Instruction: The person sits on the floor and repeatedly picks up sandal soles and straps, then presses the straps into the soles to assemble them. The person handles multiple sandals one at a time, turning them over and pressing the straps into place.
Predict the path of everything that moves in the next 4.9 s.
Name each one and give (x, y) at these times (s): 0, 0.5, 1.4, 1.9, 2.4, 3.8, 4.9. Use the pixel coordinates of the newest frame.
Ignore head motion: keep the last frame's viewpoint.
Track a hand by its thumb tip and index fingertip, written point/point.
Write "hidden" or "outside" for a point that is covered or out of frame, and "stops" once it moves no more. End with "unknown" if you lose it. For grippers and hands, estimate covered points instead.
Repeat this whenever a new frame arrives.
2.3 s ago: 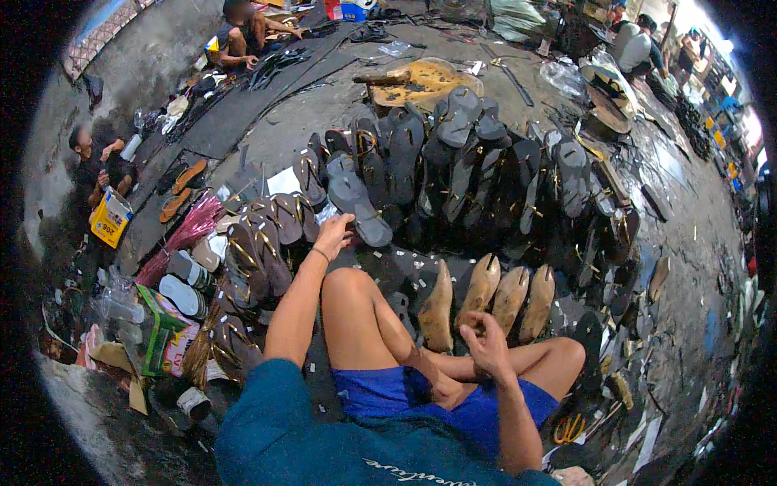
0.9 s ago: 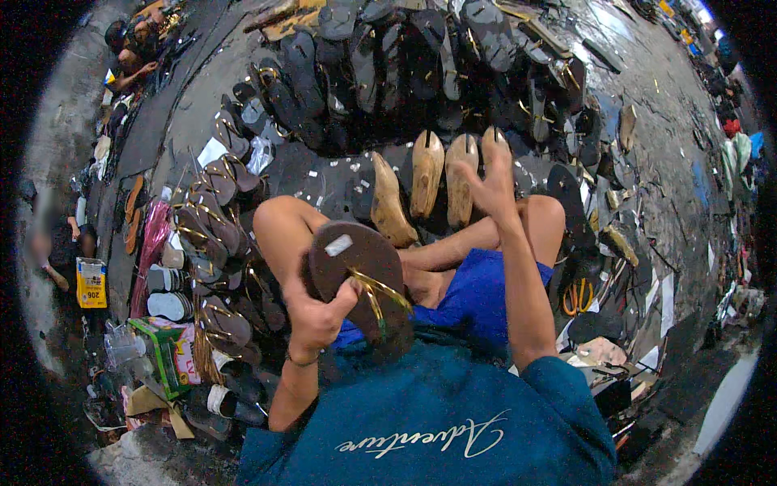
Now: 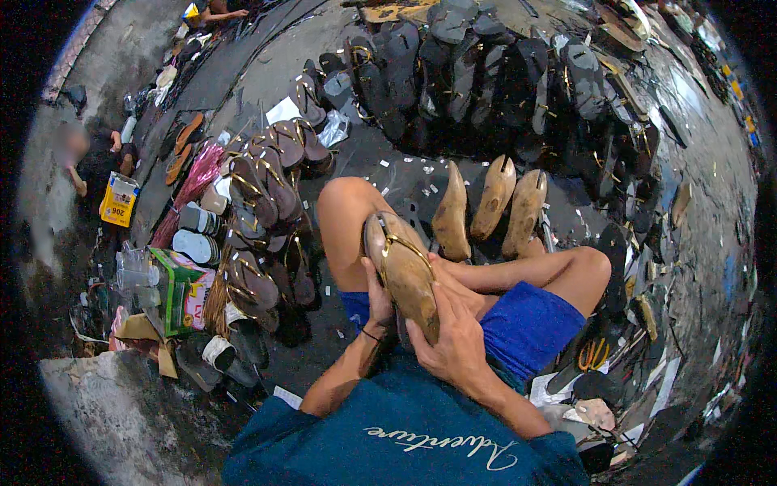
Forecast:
brown sandal with gold strap: (391, 267) (430, 209) (406, 279) (396, 272) (456, 263) (448, 277) (459, 182)
wooden shoe last: (407, 273) (440, 213) (412, 296) (396, 291) (488, 280) (467, 306) (547, 215)
left hand: (362, 253)/(420, 243) (425, 243)/(425, 216) (415, 292)/(400, 252) (413, 297)/(390, 252) (479, 349)/(461, 276) (420, 326)/(413, 295) (431, 124)/(496, 141)
right hand: (415, 324)/(442, 284) (435, 288)/(470, 246) (446, 319)/(429, 306) (424, 322)/(416, 307) (471, 373)/(471, 292) (419, 321)/(459, 276) (553, 233)/(570, 224)

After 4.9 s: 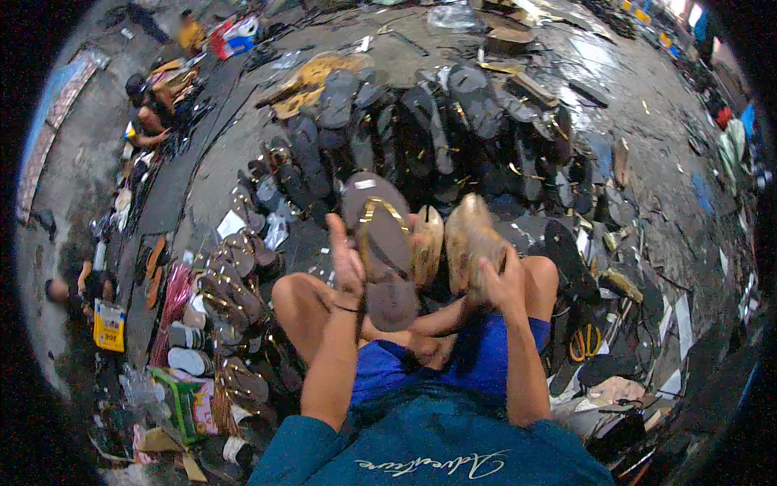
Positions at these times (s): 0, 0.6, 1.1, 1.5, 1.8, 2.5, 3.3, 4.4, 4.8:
brown sandal with gold strap: (380, 252) (420, 264) (230, 263) (256, 250) stops
brown sandal with gold strap: (246, 207) (246, 207) (246, 207) (246, 207) (249, 205) (377, 200) (455, 237) (470, 133) (426, 124)
brown sandal with gold strap: hidden (269, 193) (269, 193) (269, 193) (269, 193) (269, 193) (277, 191) (411, 105) (457, 180)
wooden shoe last: (474, 247) (484, 231) stops
left hand: (332, 217)/(391, 208) (415, 275)/(414, 258) (230, 261)/(225, 260) (274, 225)/(259, 223) (271, 210)/(248, 209) (309, 199)/(314, 201) (286, 200)/(258, 203) (415, 139)/(408, 129) (464, 168)/(448, 151)
right hand: (486, 260)/(500, 244) (414, 227)/(418, 210) (410, 263)/(413, 248) (404, 274)/(405, 259) (443, 287)/(444, 273) (383, 232)/(387, 214) (465, 268)/(470, 252) (480, 188)/(483, 183) (473, 257)/(485, 235)

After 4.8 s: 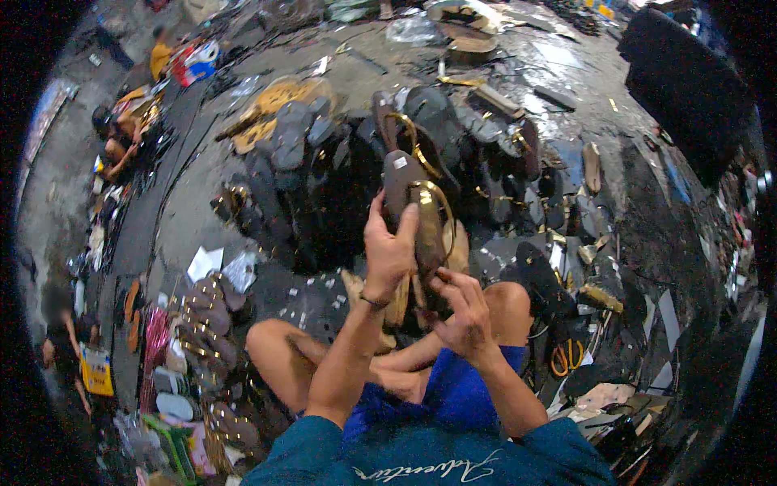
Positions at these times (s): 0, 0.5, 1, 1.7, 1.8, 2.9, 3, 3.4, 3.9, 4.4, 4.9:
brown sandal with gold strap: (415, 225) (400, 448) (355, 404) (313, 349) (322, 352) (317, 353) (329, 361) (328, 377) (365, 418) (330, 399) (388, 402)
wooden shoe last: (456, 249) (456, 249) (456, 249) (385, 406) (369, 401) (323, 349) (333, 361) (330, 376) (365, 428) (338, 399) (407, 405)
left hand: (422, 211)/(405, 192) (397, 457)/(394, 428) (361, 417)/(332, 393) (306, 355)/(344, 340) (301, 363)/(347, 344) (297, 372)/(342, 339) (304, 381)/(349, 347) (294, 402)/(327, 358) (323, 460)/(347, 410) (343, 456)/(327, 382) (395, 419)/(367, 384)
right hand: (440, 299)/(451, 277) (437, 446)/(403, 430) (407, 364)/(406, 330) (413, 424)/(408, 397) (397, 432)/(398, 400) (349, 404)/(349, 369) (356, 402)/(356, 366) (376, 429)/(379, 380) (413, 430)/(391, 432) (400, 418)/(396, 395) (441, 446)/(403, 391)

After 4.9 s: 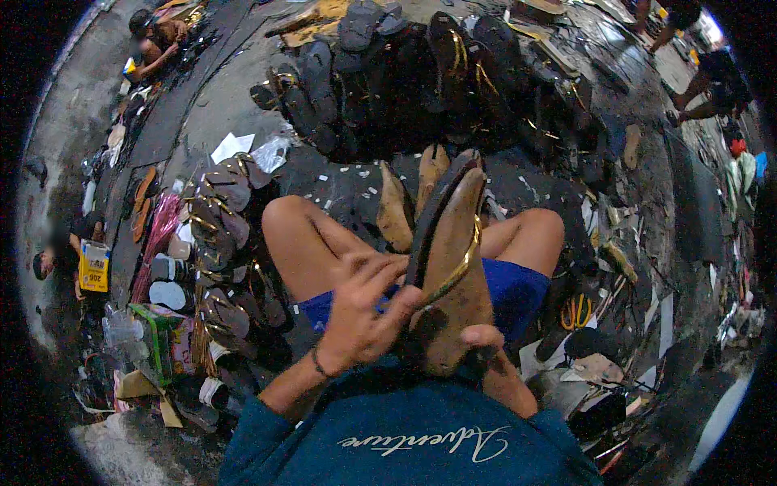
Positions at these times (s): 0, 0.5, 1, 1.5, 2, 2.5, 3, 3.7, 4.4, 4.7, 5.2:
brown sandal with gold strap: (449, 58) (449, 58) (449, 58) (449, 58) (449, 58) (449, 58) (452, 55) (386, 256) (361, 270) (378, 241) (380, 298)
brown sandal with gold strap: (439, 255) (445, 301) (428, 247) (384, 244) (371, 176) (433, 224) (286, 131) (263, 137) stops
wooden shoe last: (454, 270) (478, 320) (456, 284) (418, 258) (456, 237) (497, 172) stops
left hand: (426, 299)/(403, 253) (398, 353)/(405, 369) (391, 309)/(399, 279) (374, 320)/(365, 274) (346, 149)/(386, 144) (424, 202)/(443, 203) (289, 148)/(284, 141) (382, 296)/(385, 262) (372, 308)/(369, 279) (369, 275)/(373, 243) (381, 335)/(387, 305)
right hand: (473, 339)/(434, 275) (516, 367)/(459, 317) (426, 319)/(446, 257) (405, 307)/(435, 252) (474, 268)/(474, 241) (433, 184)/(435, 162) (441, 101)/(470, 89) (426, 317)/(448, 248) (421, 299)/(435, 266) (393, 281)/(403, 261) (440, 338)/(405, 304)

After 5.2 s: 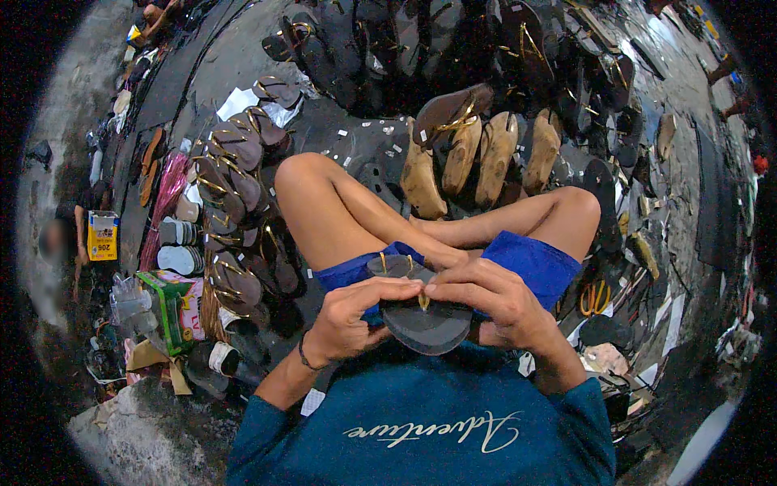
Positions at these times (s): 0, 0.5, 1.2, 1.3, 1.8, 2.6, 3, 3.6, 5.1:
brown sandal with gold strap: (419, 306) (398, 260) (361, 189) (368, 207) (361, 226) (396, 213) (413, 265) (378, 240) (476, 231)
wooden shoe last: (541, 152) (541, 152) (440, 272) (408, 259) (380, 222) (389, 202) (396, 263) (375, 240) (482, 259)
left hand: (404, 320)/(414, 290) (375, 248)/(355, 217) (349, 196)/(392, 181) (337, 212)/(397, 195) (345, 214)/(386, 201) (380, 225)/(375, 193) (390, 262)/(373, 222) (382, 290)/(344, 231) (410, 292)/(409, 248)
right hand: (468, 328)/(436, 291) (490, 151)/(510, 121) (475, 317)/(464, 283) (428, 318)/(447, 266) (394, 277)/(418, 229) (419, 291)/(440, 227) (434, 289)/(416, 276) (422, 289)/(413, 266) (475, 292)/(486, 216)

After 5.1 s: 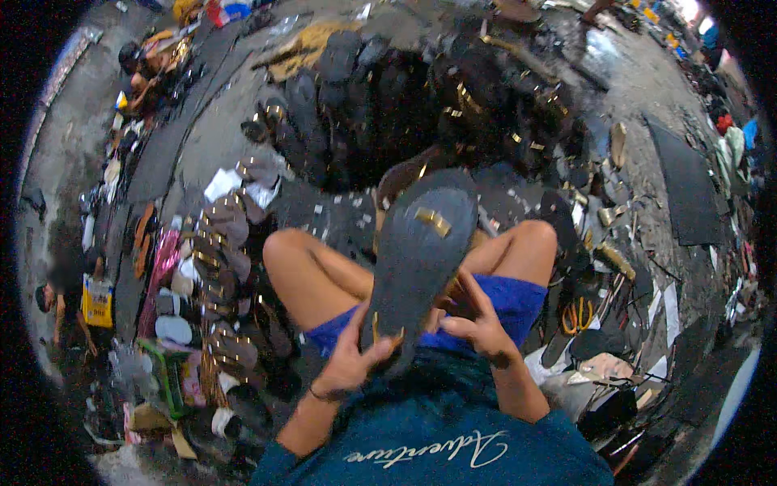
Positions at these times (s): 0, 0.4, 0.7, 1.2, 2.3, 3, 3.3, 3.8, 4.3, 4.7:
brown sandal with gold strap: (419, 267) (404, 294) (386, 262) (377, 206) (399, 273) (244, 167) (231, 161) stops
brown sandal with gold strap: (413, 170) (413, 170) (413, 170) (413, 170) (413, 170) (389, 169) (375, 314) (378, 343) (348, 301) (373, 298)
wooden shoe last: (447, 298) (429, 310) (419, 281) (420, 251) (482, 190) stops
left hand: (387, 334)/(383, 299) (373, 339)/(372, 312) (366, 336)/(368, 298) (350, 194)/(391, 189) (389, 316)/(385, 284) (298, 197)/(282, 179) (374, 331)/(375, 286) (382, 359)/(386, 326) (367, 303)/(350, 286) (385, 298)/(393, 280)
right hand: (441, 324)/(447, 261) (387, 338)/(401, 294) (410, 330)/(439, 262) (435, 295)/(458, 242) (428, 261)/(419, 241) (414, 180)/(405, 166) (425, 313)/(412, 295) (429, 352)/(392, 328) (420, 245)/(419, 203) (490, 198)/(485, 199)

